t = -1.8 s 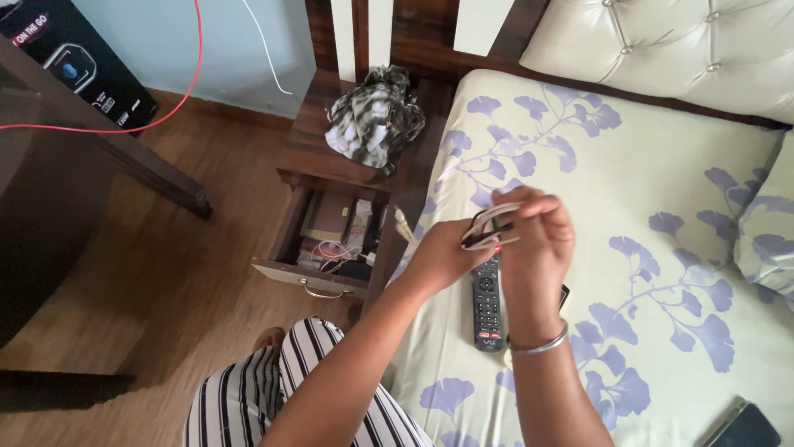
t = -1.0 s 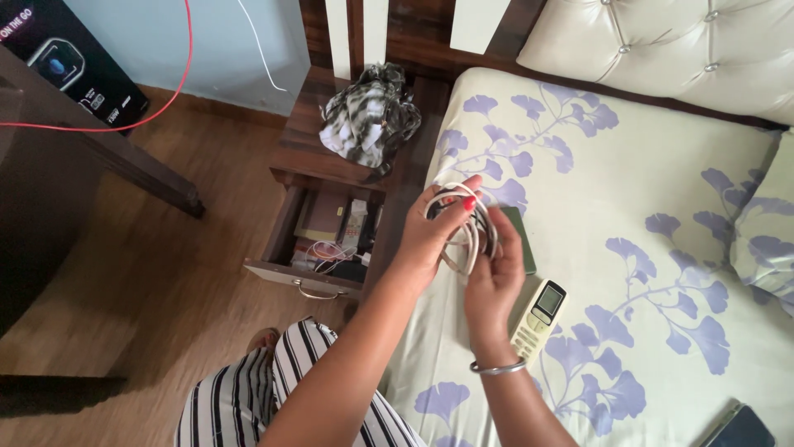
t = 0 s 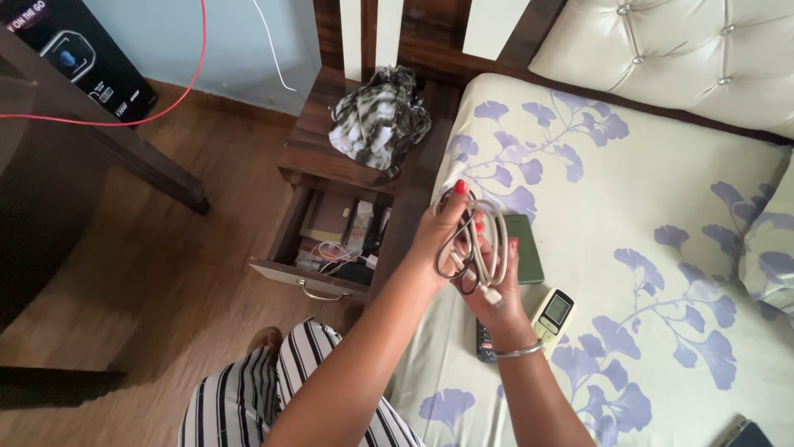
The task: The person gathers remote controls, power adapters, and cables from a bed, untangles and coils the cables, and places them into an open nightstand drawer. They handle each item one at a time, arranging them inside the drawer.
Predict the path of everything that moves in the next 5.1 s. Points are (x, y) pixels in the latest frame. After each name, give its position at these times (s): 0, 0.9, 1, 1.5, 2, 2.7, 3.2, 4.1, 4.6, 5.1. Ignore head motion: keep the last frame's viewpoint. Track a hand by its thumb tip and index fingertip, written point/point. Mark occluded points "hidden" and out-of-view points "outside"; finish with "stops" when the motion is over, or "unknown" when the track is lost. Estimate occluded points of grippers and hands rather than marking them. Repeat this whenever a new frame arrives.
bundle of white and black cables: (473, 242) (483, 228) (484, 232) (495, 228) (466, 212) (454, 226) (445, 236) (391, 232) (366, 245) (361, 246)
left hand: (459, 185)/(466, 201) (476, 206)/(476, 210) (475, 210)/(474, 212) (486, 223)/(471, 216) (453, 225)/(447, 216) (480, 249)/(479, 191) (449, 191)/(450, 208) (398, 181)/(389, 203) (341, 242)/(347, 260) (347, 256)/(359, 256)
right hand: (516, 241)/(466, 229) (512, 243)/(489, 240) (547, 229)/(496, 229) (500, 227)/(483, 218) (489, 194)/(478, 202) (441, 230)/(440, 217) (432, 238)/(439, 226) (404, 216)/(391, 220) (376, 242)/(370, 244) (369, 242)/(366, 246)

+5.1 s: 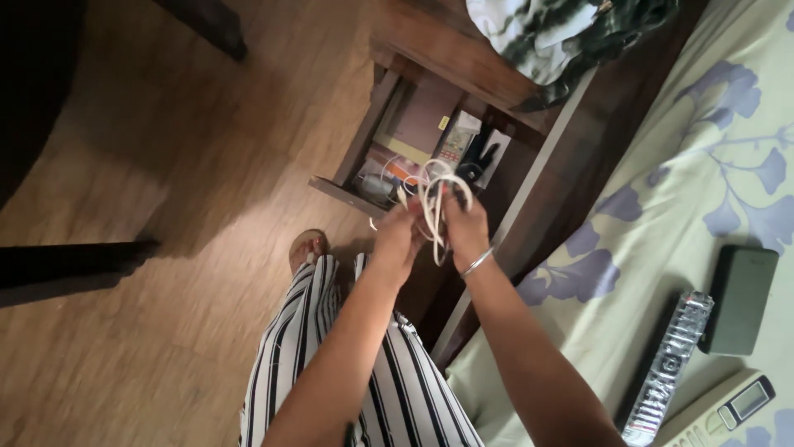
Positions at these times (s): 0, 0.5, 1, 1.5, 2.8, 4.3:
bundle of white and black cables: (438, 202) (450, 176) (396, 177) (392, 178) (373, 180) (373, 180)
cream AC remote: (720, 415) (720, 415) hidden hidden (736, 429) (374, 121)
black TV remote: (670, 366) (670, 366) (670, 366) (670, 366) (648, 356) (630, 344)
left hand: (410, 204)/(425, 202) (392, 182)/(389, 173) (393, 230)/(347, 161) (382, 241)/(351, 167) (625, 416)/(629, 358) (363, 192)/(376, 190)
right hand: (446, 191)/(439, 193) (462, 165)/(464, 155) (388, 161)/(392, 155) (396, 163)/(402, 142) (732, 416)/(744, 384) (386, 162)/(388, 147)

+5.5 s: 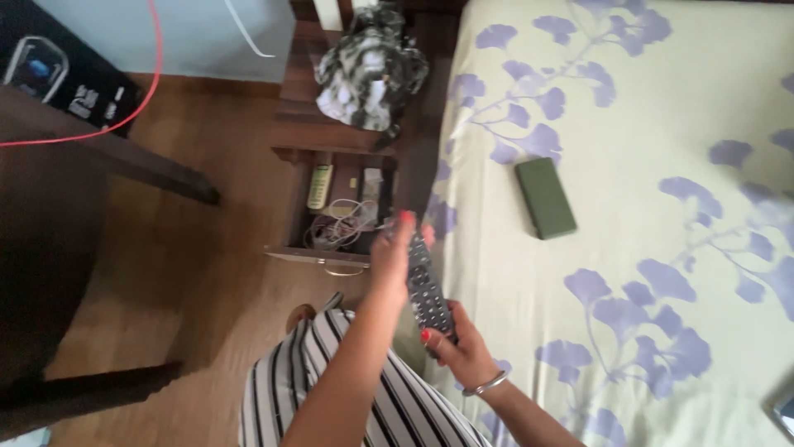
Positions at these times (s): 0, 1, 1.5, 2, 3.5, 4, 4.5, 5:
black TV remote: (424, 288) (317, 189) stops
green power bank: (545, 197) (545, 197) (545, 197) (545, 197) (545, 197) (515, 208) (405, 279) (383, 283)
left hand: (408, 219)/(411, 218) (322, 245)/(325, 239) (365, 260)/(371, 251) (361, 268)/(365, 259) (311, 249)/(316, 242) (384, 250)/(387, 240) (396, 241)/(401, 230) (377, 234)/(377, 230)
right hand: (426, 327)/(434, 303) (343, 209)/(345, 200) unknown

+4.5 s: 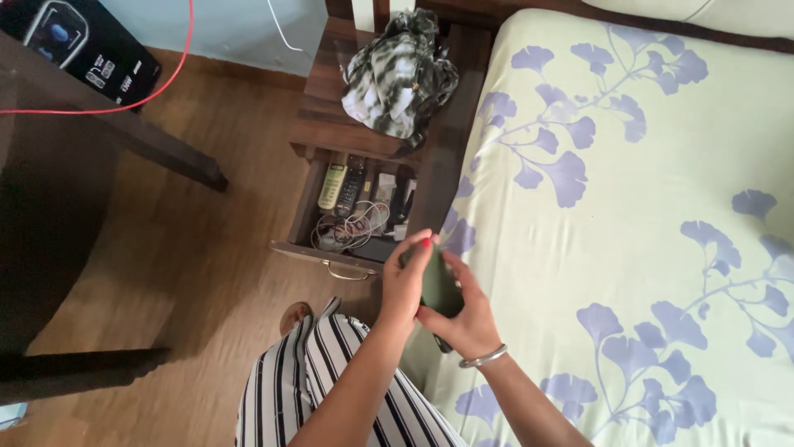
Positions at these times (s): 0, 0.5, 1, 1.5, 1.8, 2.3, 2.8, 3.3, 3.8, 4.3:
green power bank: (437, 286) (414, 287) (379, 252) (373, 220) (372, 242) (383, 252) (386, 254) (374, 249) stops
left hand: (428, 245)/(432, 234) (410, 236)/(409, 232) (362, 233)/(370, 225) (366, 268)/(360, 263) (343, 256)/(347, 255) (350, 255)/(354, 252) (354, 255)/(357, 250) (348, 263)/(354, 263) (343, 259)/(354, 263) (313, 255)/(326, 265)
right hand: (424, 313)/(445, 258) (425, 296)/(407, 296) (403, 260)/(399, 273) (393, 228)/(405, 222) (395, 241)/(399, 237) (407, 261)/(409, 248) (393, 270)/(401, 265) (365, 278)/(371, 267) (374, 270)/(363, 247) (362, 315)/(350, 286)

